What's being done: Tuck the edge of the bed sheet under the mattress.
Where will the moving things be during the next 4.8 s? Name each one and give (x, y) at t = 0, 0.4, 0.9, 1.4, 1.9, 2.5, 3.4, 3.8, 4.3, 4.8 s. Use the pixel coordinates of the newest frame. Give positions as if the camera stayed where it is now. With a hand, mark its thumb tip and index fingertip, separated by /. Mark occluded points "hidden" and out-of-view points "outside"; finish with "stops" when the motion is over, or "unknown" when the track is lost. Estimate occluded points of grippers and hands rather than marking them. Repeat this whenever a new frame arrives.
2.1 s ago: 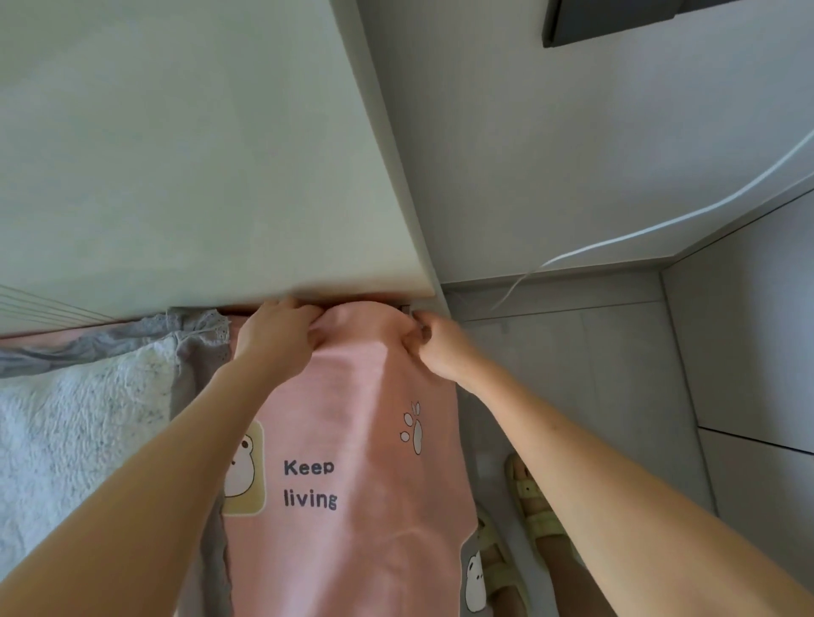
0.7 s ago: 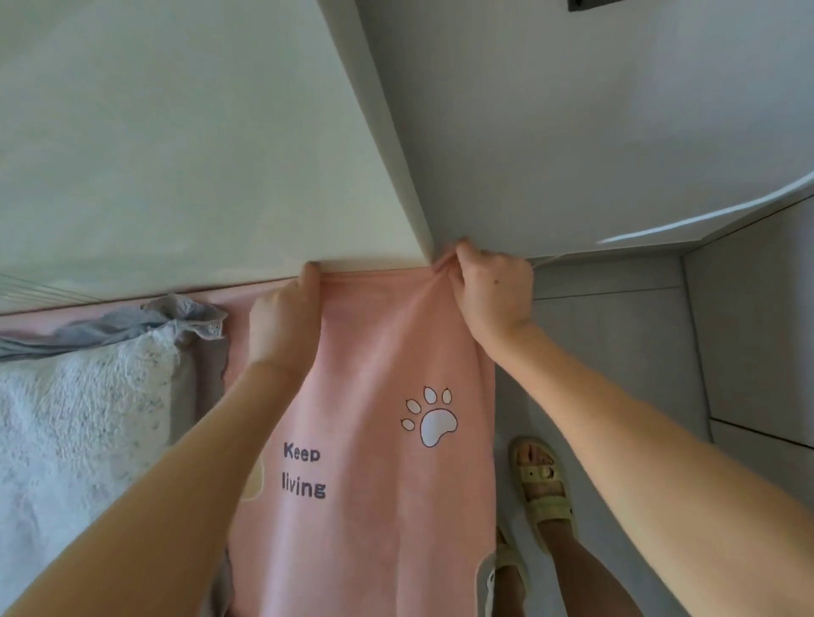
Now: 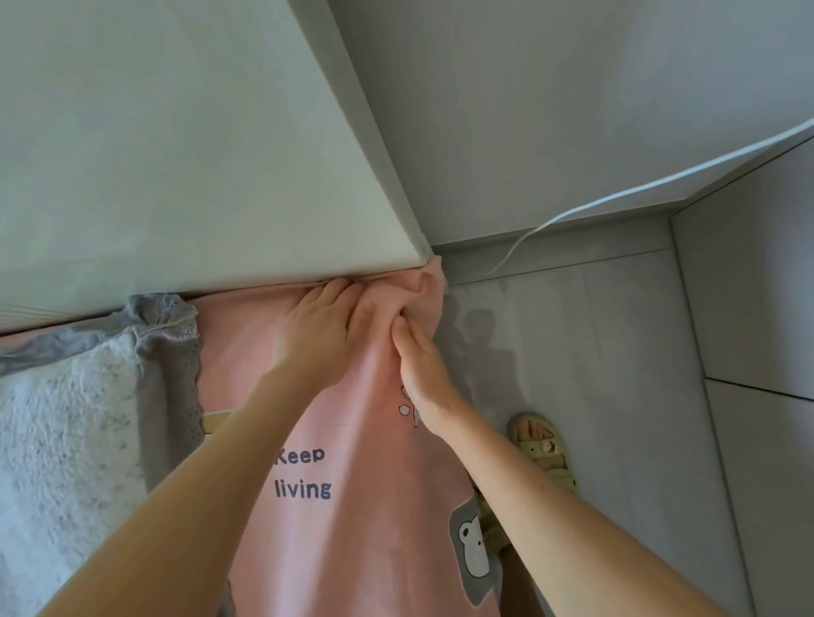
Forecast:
pink bear-print bed sheet: (350, 445) (343, 435) (326, 441) (289, 474) (294, 492) (344, 479) (334, 453) (360, 456) (357, 497) (353, 497)
left hand: (368, 300)/(361, 287) (345, 312)/(335, 300) (306, 293)/(314, 292) (322, 322)/(339, 319) (324, 298)/(305, 331) (359, 362)/(358, 339) (371, 322)/(377, 293) (386, 299)/(377, 284) (348, 406)/(365, 383) (421, 392)/(396, 385)
right hand: (395, 312)/(383, 285) (394, 291)/(377, 289) (367, 278)/(341, 292) (337, 317)/(301, 321) (330, 351)/(299, 399) (414, 330)/(387, 352) (367, 273)/(353, 300) (422, 311)/(393, 326) (464, 388)/(435, 384) (437, 458)/(419, 436)

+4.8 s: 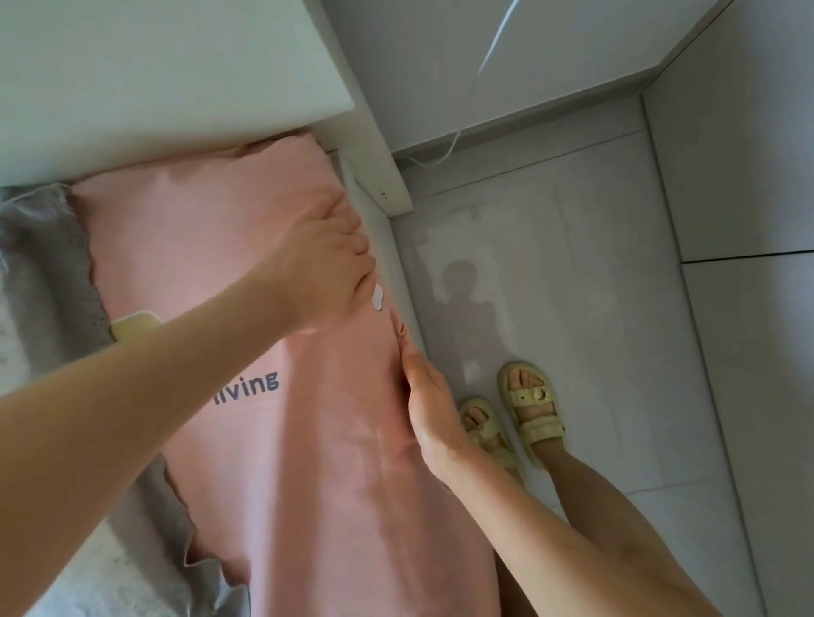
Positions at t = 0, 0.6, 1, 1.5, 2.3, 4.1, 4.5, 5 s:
pink bear-print bed sheet: (312, 394) (310, 375) (304, 376) (315, 424) (308, 525) outside outside outside
left hand: (372, 264)/(347, 269) (413, 232)/(362, 250) (407, 270)/(378, 261) (466, 344)/(407, 342) (446, 420)/(399, 398) outside/(495, 560) unknown
right hand: (404, 345)/(383, 329) (394, 307)/(346, 333) (407, 316)/(347, 344) (432, 398)/(378, 444) (436, 510)/(415, 481) outside outside outside

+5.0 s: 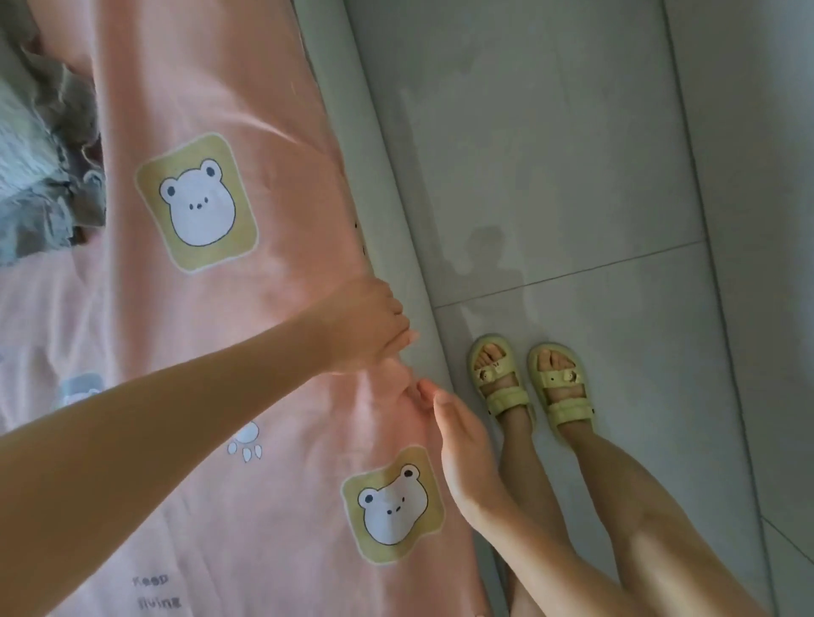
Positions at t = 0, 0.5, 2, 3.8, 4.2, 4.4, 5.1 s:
pink bear-print bed sheet: (216, 318) (234, 348) (258, 513) (312, 562) (308, 531) stops
left hand: (414, 323)/(377, 333) (420, 346)/(382, 338) (475, 497)/(427, 517) (468, 535)/(425, 505) (471, 499)/(435, 483) (482, 500)/(443, 481) (477, 529)/(413, 507)
right hand: (436, 391)/(413, 377) (389, 387)/(354, 388) (483, 539)/(463, 538) (456, 543)/(457, 554) (485, 530)/(476, 516) (466, 539)/(444, 531) (456, 533)/(401, 551)

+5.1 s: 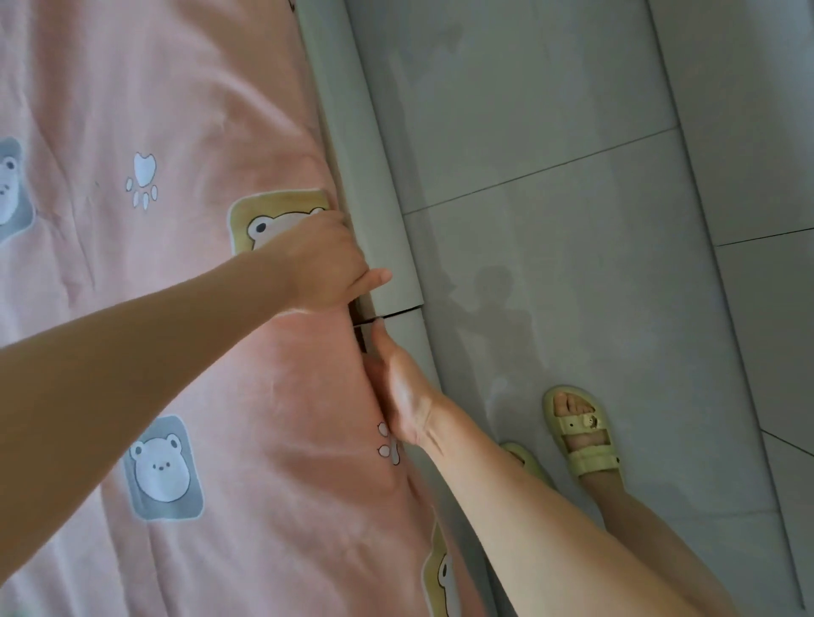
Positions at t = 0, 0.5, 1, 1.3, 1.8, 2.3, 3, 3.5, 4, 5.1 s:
pink bear-print bed sheet: (203, 254) (197, 417) (240, 529) (253, 520) outside outside outside outside outside outside
left hand: (394, 270)/(333, 280) (358, 403)/(369, 367) (441, 498)/(398, 482) (447, 500)/(397, 486) (456, 523)/(412, 481) outside outside outside outside outside
right hand: (381, 316)/(323, 348) (447, 472)/(397, 488) (464, 589)/(445, 547) (431, 589)/(410, 547) (436, 576)/(384, 604) outside outside outside outside outside

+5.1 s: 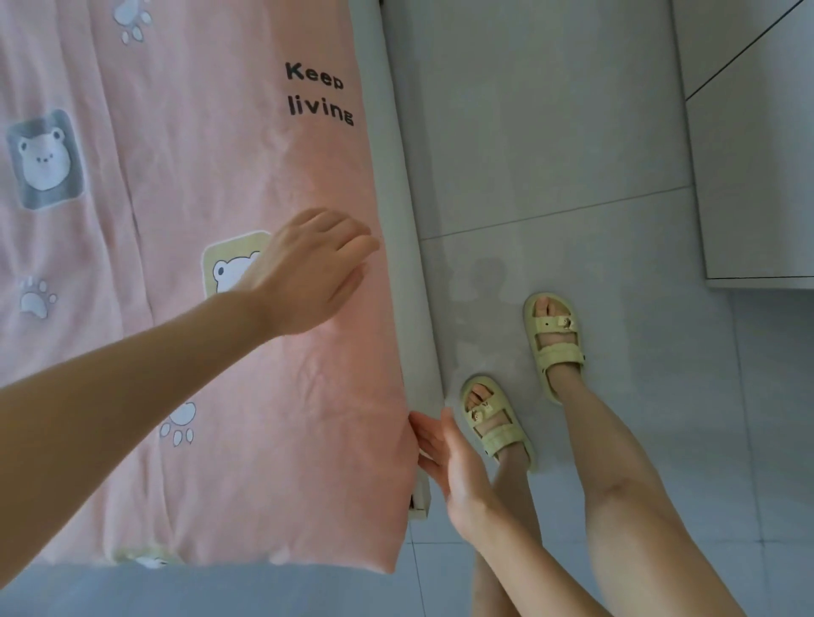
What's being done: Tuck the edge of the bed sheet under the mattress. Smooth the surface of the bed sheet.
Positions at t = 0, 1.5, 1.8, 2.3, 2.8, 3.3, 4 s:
pink bear-print bed sheet: (203, 280) (119, 382) (58, 407) (78, 160) (78, 160) (149, 76) (144, 56)
left hand: (361, 259)/(366, 247) (393, 574)/(401, 583) (295, 602)/(312, 594) (52, 500)/(99, 487) outside outside/(172, 10) outside
right hand: (442, 412)/(406, 419) (410, 470)/(410, 483) (389, 455)/(404, 482) (149, 261)/(156, 277) outside outside outside

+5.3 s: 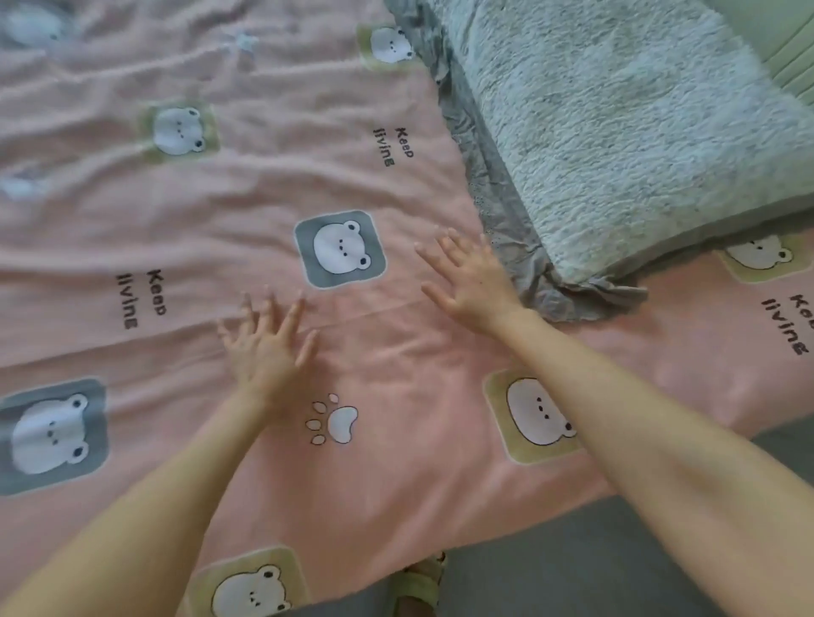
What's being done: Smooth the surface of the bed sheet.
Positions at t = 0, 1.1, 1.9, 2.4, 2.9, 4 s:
pink bear-print bed sheet: (312, 312) (160, 289) (228, 172) (227, 164) (169, 248) (48, 301)
left hand: (314, 330)/(297, 294) outside outside (3, 169)/outside outside outside
right hand: (423, 282)/(420, 246) outside (118, 64)/(110, 23) (60, 217)/(47, 191) outside outside

